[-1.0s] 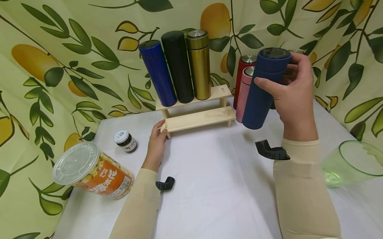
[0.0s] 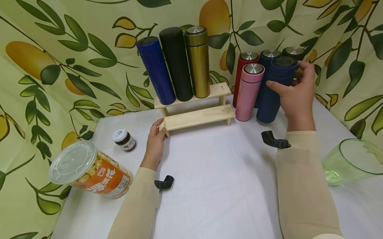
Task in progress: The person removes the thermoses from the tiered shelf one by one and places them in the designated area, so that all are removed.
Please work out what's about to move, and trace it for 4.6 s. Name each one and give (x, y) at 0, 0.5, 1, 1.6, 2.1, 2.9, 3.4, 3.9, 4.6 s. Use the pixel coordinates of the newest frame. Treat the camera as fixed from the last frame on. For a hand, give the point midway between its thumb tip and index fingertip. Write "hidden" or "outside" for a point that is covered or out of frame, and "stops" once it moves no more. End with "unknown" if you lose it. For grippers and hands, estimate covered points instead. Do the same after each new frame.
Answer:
right hand: (286, 68) (281, 72) (279, 72) (284, 68) (295, 59) (293, 49) (254, 60) (226, 67) (208, 63)

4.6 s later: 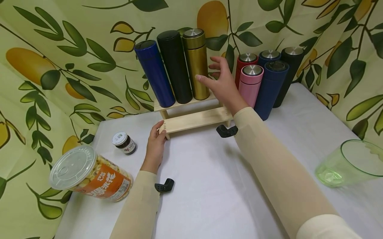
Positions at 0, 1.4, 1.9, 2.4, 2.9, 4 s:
gold thermos: (197, 65) (197, 65) (199, 67) (202, 72) (212, 81) (247, 97)
right hand: (206, 65) (201, 63) (202, 66) (205, 74) (215, 83) (251, 98)

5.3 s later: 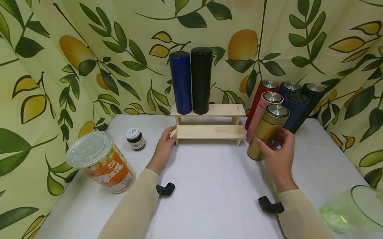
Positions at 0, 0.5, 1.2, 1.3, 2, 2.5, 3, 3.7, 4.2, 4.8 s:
right hand: (273, 133) (272, 135) (274, 132) (276, 131) (286, 125) (289, 121) (272, 119) (235, 103) (220, 95) (210, 86)

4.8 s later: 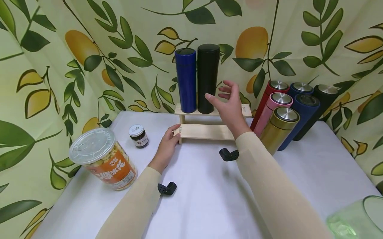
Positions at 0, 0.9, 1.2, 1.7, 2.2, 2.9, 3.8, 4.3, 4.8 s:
all-black thermos: (207, 78) (207, 77) (207, 77) (210, 81) (219, 92) (239, 115) (274, 138) (298, 143) (312, 144)
right hand: (218, 86) (210, 81) (210, 81) (213, 87) (220, 99) (239, 123) (273, 147) (295, 152) (310, 152)

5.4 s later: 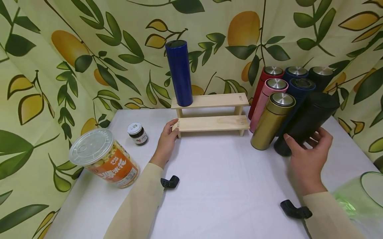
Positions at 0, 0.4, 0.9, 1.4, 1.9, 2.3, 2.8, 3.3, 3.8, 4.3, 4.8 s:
right hand: (307, 129) (305, 127) (304, 126) (302, 126) (306, 125) (318, 123) (312, 122) (258, 122) (231, 104) (214, 86) (192, 82)

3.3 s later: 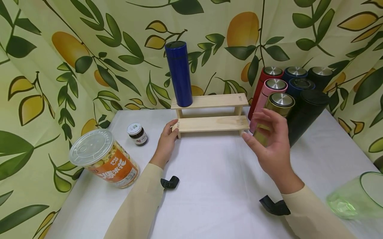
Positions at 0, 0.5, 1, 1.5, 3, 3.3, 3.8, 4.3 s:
glossy royal blue thermos: (180, 74) (180, 74) (180, 74) (180, 74) (193, 88) (203, 98) (227, 119) (262, 131)
right hand: (257, 122) (231, 104) (213, 86) (192, 83) (195, 92) (205, 103) (229, 124) (263, 137)

